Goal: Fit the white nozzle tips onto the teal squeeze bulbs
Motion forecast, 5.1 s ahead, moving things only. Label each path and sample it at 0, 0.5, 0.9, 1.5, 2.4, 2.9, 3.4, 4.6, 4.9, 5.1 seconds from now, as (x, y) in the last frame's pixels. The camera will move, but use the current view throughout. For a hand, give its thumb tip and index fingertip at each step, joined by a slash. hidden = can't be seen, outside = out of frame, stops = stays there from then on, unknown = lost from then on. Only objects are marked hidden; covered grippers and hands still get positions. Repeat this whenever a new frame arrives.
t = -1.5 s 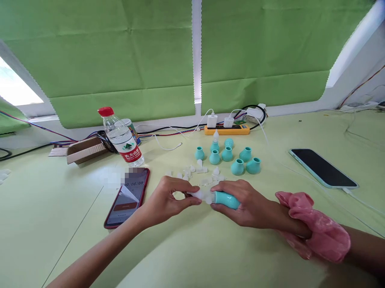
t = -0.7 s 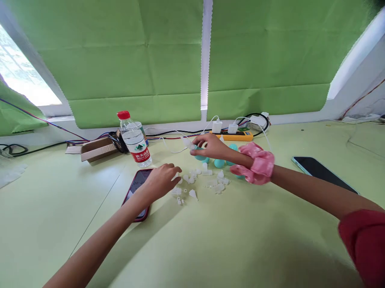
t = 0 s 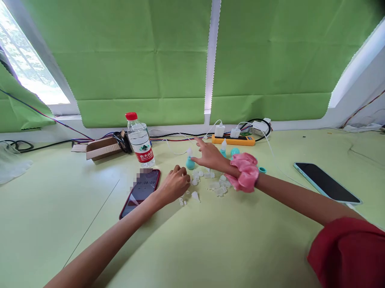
teal squeeze bulb: (245, 173) (245, 173) (245, 173) (245, 173) (245, 173) (245, 173) (245, 173) (237, 191) (229, 189) (228, 197)
clear plastic connector: hidden (219, 189) (216, 188) (216, 198) (221, 197) (219, 195) (213, 196) (207, 191) (210, 194) (211, 196)
left hand: (190, 184)/(190, 182) (191, 192)/(191, 193) (212, 197)/(214, 199) (214, 199)/(215, 196) (208, 201)/(218, 194) (211, 198)/(215, 192) (216, 202)/(216, 194) (208, 197)/(208, 188) (208, 201)/(211, 192) (211, 203)/(213, 193)
right hand: (194, 158)/(193, 143) (219, 196)/(213, 187) (218, 192)/(215, 187) (218, 204)/(215, 199) (220, 202)/(217, 196) (221, 200)/(218, 194) (221, 203)/(218, 199) (241, 196)/(235, 188) (229, 197)/(222, 189) (224, 199)/(219, 194)

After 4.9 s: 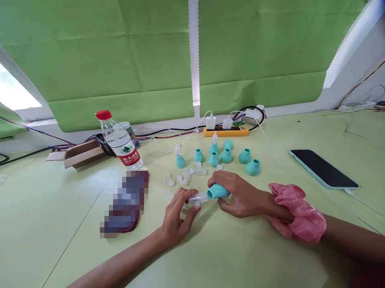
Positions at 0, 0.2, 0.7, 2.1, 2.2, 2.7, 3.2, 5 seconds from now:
teal squeeze bulb: (219, 191) (219, 199) (219, 198) (221, 194) (222, 195) (223, 197) (224, 205) (239, 165)
clear plastic connector: (198, 198) (200, 200) (203, 203) (203, 193) (205, 194) (205, 193) (206, 197) (240, 155)
white nozzle tip: hidden hidden hidden hidden hidden (192, 188) (195, 195) (241, 147)
left hand: (196, 207)/(198, 196) (199, 208)/(201, 197) (201, 211)/(205, 198) (183, 212)/(182, 211) (184, 209)/(182, 212) (193, 191)/(193, 184) (195, 197)/(196, 191) unknown
right hand: (220, 199)/(210, 192) (215, 202)/(209, 196) (220, 197)/(213, 196) (208, 201)/(206, 189) (208, 202)/(209, 192) (208, 202)/(212, 196) (212, 207)/(209, 198) (237, 161)/(239, 157)

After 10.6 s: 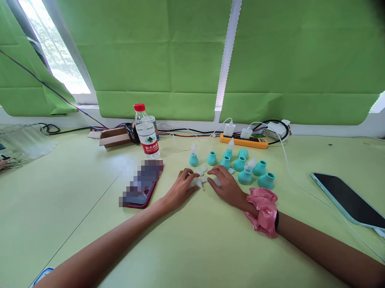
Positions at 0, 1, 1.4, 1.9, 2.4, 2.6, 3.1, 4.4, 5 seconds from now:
left hand: (197, 186)/(202, 177) (187, 199)/(191, 199) (189, 192)/(192, 191) (189, 193)/(192, 191) (191, 191)/(192, 192) (191, 191)/(192, 192) (188, 186)/(189, 184) (191, 189)/(194, 190) (188, 196)/(197, 187)
right hand: (209, 180)/(206, 175) (201, 193)/(195, 178) (200, 191)/(195, 189) (199, 190)/(197, 181) (194, 191)/(195, 184) (194, 188)/(190, 181) (192, 187)/(192, 183) (194, 197)/(193, 190) (194, 197)/(194, 191)

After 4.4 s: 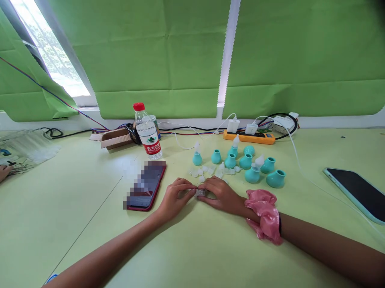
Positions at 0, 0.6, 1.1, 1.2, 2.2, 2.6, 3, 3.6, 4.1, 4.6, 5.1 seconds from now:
teal squeeze bulb: (216, 157) (216, 157) (216, 157) (216, 157) (216, 157) (216, 157) (216, 157) (216, 157) (213, 160) (209, 184) (210, 194)
clear plastic connector: (201, 193) (201, 193) (202, 192) (202, 192) (194, 199) (192, 195) (195, 193) (193, 191) (191, 188) (190, 192) (194, 197)
left hand: (196, 190)/(199, 191) (193, 198)/(201, 188) (194, 200)/(204, 186) (194, 201)/(205, 187) (202, 205)/(199, 200) (199, 200)/(197, 195) (200, 199)/(200, 189) (199, 194)/(199, 187) (198, 194)/(196, 189) (194, 198)/(195, 194) (200, 201)/(199, 199)
right hand: (199, 198)/(198, 191) (199, 198)/(199, 191) (200, 196)/(200, 190) (200, 197)/(199, 191) (200, 203)/(194, 199) (203, 200)/(195, 190) (207, 183)/(201, 169) (208, 178)/(206, 177) (213, 160)/(214, 151) (210, 190)/(203, 181) (211, 193)/(207, 191)

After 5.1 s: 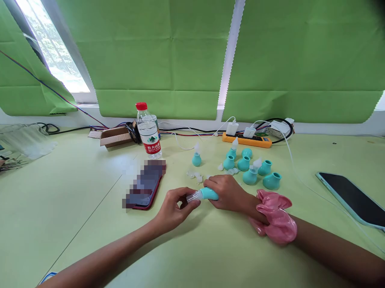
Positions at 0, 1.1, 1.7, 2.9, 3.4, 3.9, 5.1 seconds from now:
teal squeeze bulb: (209, 194) (203, 202) (186, 205) (188, 208) (213, 160) stops
clear plastic connector: (194, 197) (192, 187) (196, 198) (197, 200) (215, 152) stops
white nozzle tip: hidden (209, 178) (208, 177) (203, 197) (216, 147) (214, 149) (214, 149)
left hand: (200, 201)/(199, 199) (192, 187)/(196, 186) (199, 203)/(198, 195) (198, 207)/(200, 191) (175, 161)/(174, 165) (201, 186)/(205, 184) (201, 190)/(205, 190)
right hand: (211, 193)/(207, 191) (192, 215)/(189, 192) (210, 182)/(207, 179) (202, 203)/(209, 198) (216, 142)/(220, 148) (217, 183)/(214, 178) (216, 197)/(212, 190)

